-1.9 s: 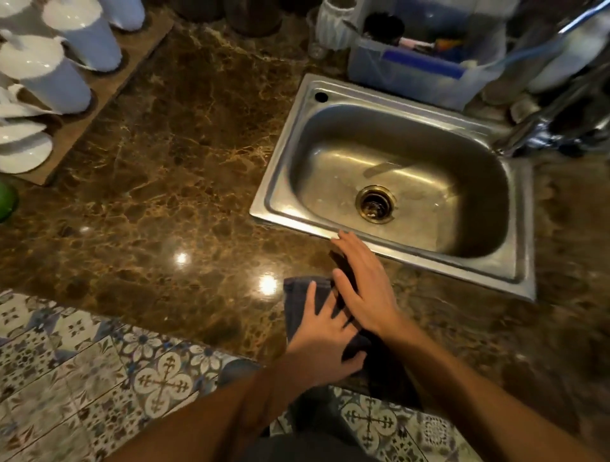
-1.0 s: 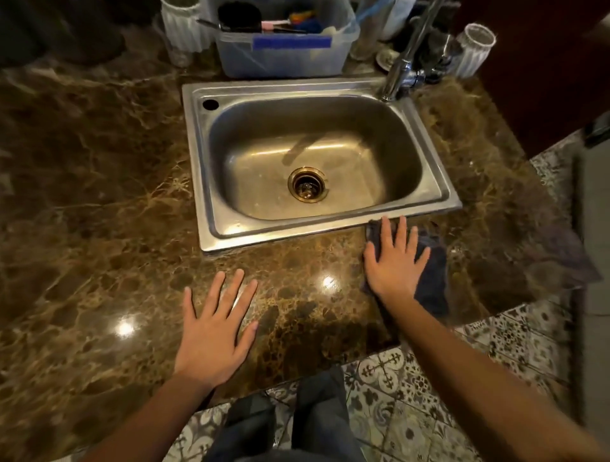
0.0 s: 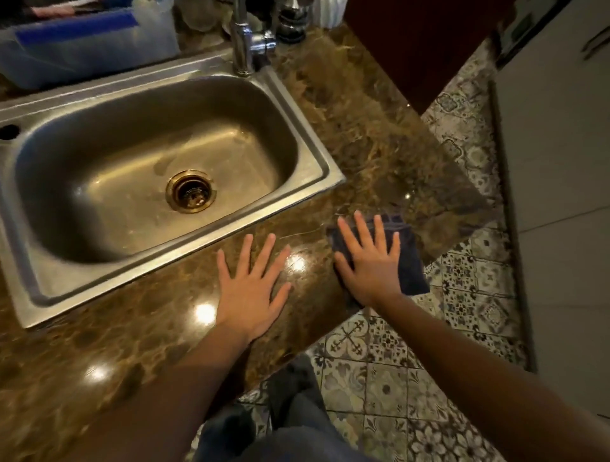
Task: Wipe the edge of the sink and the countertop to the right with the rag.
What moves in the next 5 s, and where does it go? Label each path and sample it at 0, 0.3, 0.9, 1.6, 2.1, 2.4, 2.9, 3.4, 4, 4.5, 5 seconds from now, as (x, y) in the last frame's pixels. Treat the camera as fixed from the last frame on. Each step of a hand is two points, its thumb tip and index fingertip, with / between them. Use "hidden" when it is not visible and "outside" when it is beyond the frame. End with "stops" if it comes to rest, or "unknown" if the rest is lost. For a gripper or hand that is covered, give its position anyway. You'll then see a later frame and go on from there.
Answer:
dark blue-grey rag: (381, 257) (403, 204) (341, 268) (344, 252) (431, 239) (465, 203) (410, 161) (426, 221) (353, 107) (356, 116) (387, 127)
left hand: (287, 282)/(283, 249) (288, 278)/(284, 250) (283, 279)/(278, 248) (287, 276)/(272, 235) (349, 241)/(351, 212) (366, 230)/(366, 205) (362, 230)/(365, 204) (361, 229)/(360, 202) (344, 182)/(324, 160) (341, 182)/(320, 159) (345, 173)/(321, 160)
right hand: (337, 252)/(342, 219) (365, 182)/(381, 159) (296, 309)/(283, 267) (286, 262)/(290, 219) (389, 251)/(386, 220) (424, 184)/(431, 161) (364, 165)/(363, 138) (388, 239)/(383, 206) (323, 108)/(319, 84) (334, 134)/(316, 116) (365, 142)/(348, 122)

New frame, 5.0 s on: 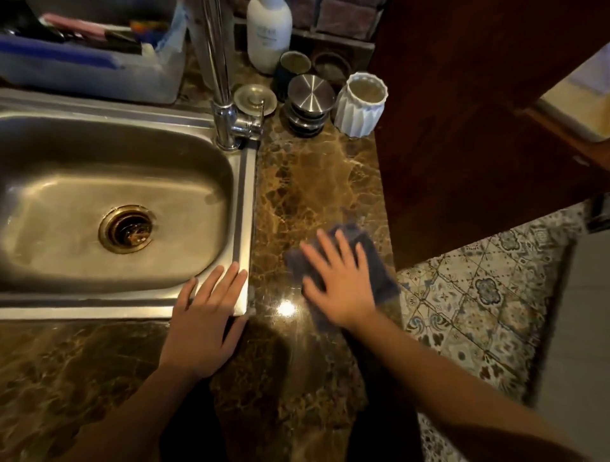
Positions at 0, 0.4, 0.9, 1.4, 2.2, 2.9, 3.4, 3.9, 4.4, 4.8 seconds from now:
dark blue-grey rag: (343, 274) (342, 179) (338, 390) (339, 381) (326, 286) (93, 435) outside outside outside outside
left hand: (247, 310)/(242, 275) (243, 311)/(241, 272) (244, 315)/(241, 274) (224, 403)/(234, 354) (222, 398)/(233, 349) outside outside outside outside outside
right hand: (306, 279)/(304, 244) (309, 171)/(321, 149) (294, 391)/(307, 345) (297, 361)/(317, 322) (285, 298)/(287, 259) outside/(52, 396) outside outside outside outside

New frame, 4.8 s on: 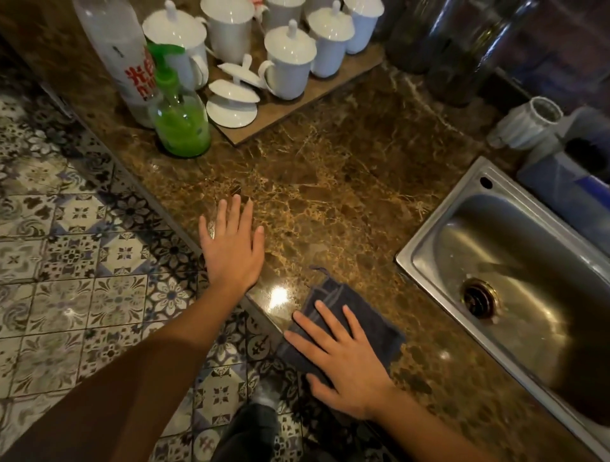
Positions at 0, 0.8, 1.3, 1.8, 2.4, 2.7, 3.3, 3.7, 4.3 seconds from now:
dark blue-grey rag: (341, 338) (314, 228) (393, 377) (476, 380) (462, 379) (431, 281) (428, 222) (427, 218) (422, 239)
left hand: (258, 224)/(246, 199) (254, 225)/(246, 200) (381, 320)/(382, 281) (475, 322)/(476, 363) (475, 350)/(472, 342) (431, 251)/(411, 238) (357, 204)/(353, 186) (358, 201)/(356, 181) (359, 203)/(356, 181)
right hand: (307, 376)/(287, 329) (273, 246)/(275, 209) (371, 445)/(354, 392) (506, 396)/(508, 352) (477, 352)/(483, 352) (466, 265)/(468, 257) (424, 203)/(449, 201) (427, 205)/(453, 197) (415, 218)/(441, 211)

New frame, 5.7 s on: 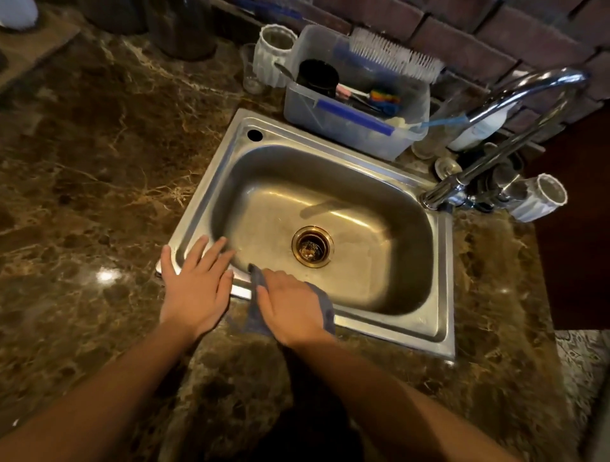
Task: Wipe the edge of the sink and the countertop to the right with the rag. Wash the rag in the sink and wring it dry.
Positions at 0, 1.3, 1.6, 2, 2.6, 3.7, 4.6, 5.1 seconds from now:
dark blue-grey rag: (289, 305) (447, 306) (446, 304) (453, 297) (451, 352) (298, 324) (339, 275) (477, 230)
left hand: (228, 269)/(228, 256) (356, 325)/(331, 309) (357, 326)/(334, 307) (358, 327)/(336, 305) (358, 325)/(338, 306) (246, 298)/(264, 295) (309, 294)/(284, 247) (414, 310)/(371, 269)
right hand: (261, 283)/(261, 274) (425, 292)/(422, 270) (426, 289)/(429, 266) (430, 284)/(438, 260) (432, 343)/(433, 317) (275, 307)/(271, 287) (380, 222)/(342, 227) outside/(541, 117)

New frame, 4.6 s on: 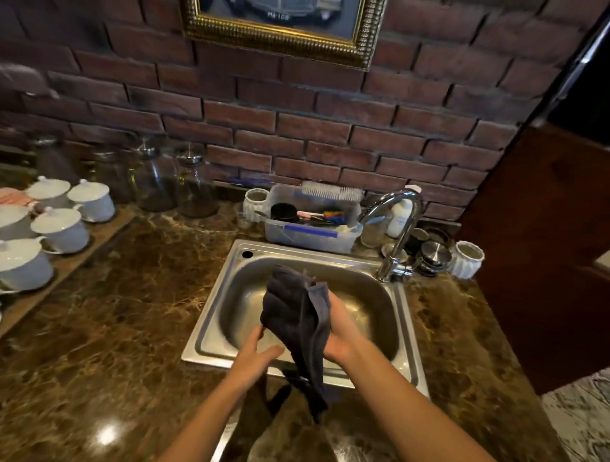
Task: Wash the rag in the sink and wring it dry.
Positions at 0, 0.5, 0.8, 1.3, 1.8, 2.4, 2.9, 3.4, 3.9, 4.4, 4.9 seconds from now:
dark blue-grey rag: (299, 324) (360, 277) (363, 282) (366, 290) (361, 279) (354, 260) (351, 258) (341, 269) (349, 272) (352, 273) (343, 274)
left hand: (286, 346)/(269, 321) (332, 326)/(323, 320) unknown
right hand: (304, 281)/(284, 287) (401, 213)/(374, 219) unknown

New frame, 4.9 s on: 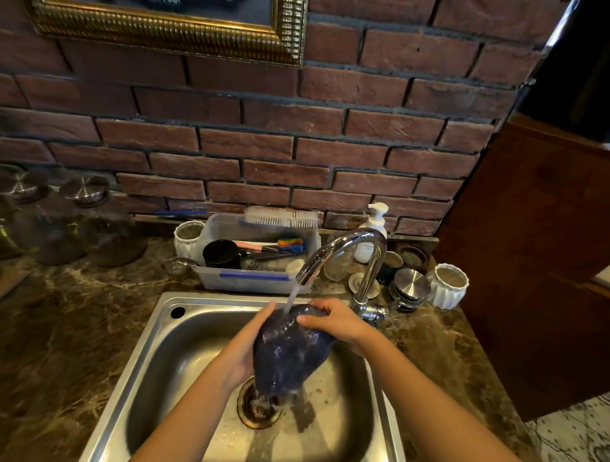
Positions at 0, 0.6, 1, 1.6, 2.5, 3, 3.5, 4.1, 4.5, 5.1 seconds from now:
dark blue-grey rag: (289, 349) (289, 332) (285, 340) (281, 339) (300, 331) (313, 308) (292, 334) (279, 337) (268, 335) (287, 344)
left hand: (282, 308)/(287, 321) (272, 324)/(273, 316) (268, 334)/(272, 317) (252, 318)/(262, 317) (294, 331)/(294, 304) (274, 309)/(278, 315) (271, 308)/(275, 312) (249, 308)/(247, 305) (273, 307)/(278, 312) (274, 312)/(283, 320)
right hand: (294, 319)/(296, 318) (313, 300)/(310, 299) (318, 310)/(312, 310) (310, 295)/(304, 294) (324, 320)/(298, 331) (314, 298)/(308, 292) (298, 303)/(295, 295) (307, 309)/(290, 314) (296, 303)/(264, 312) (303, 311)/(291, 326)

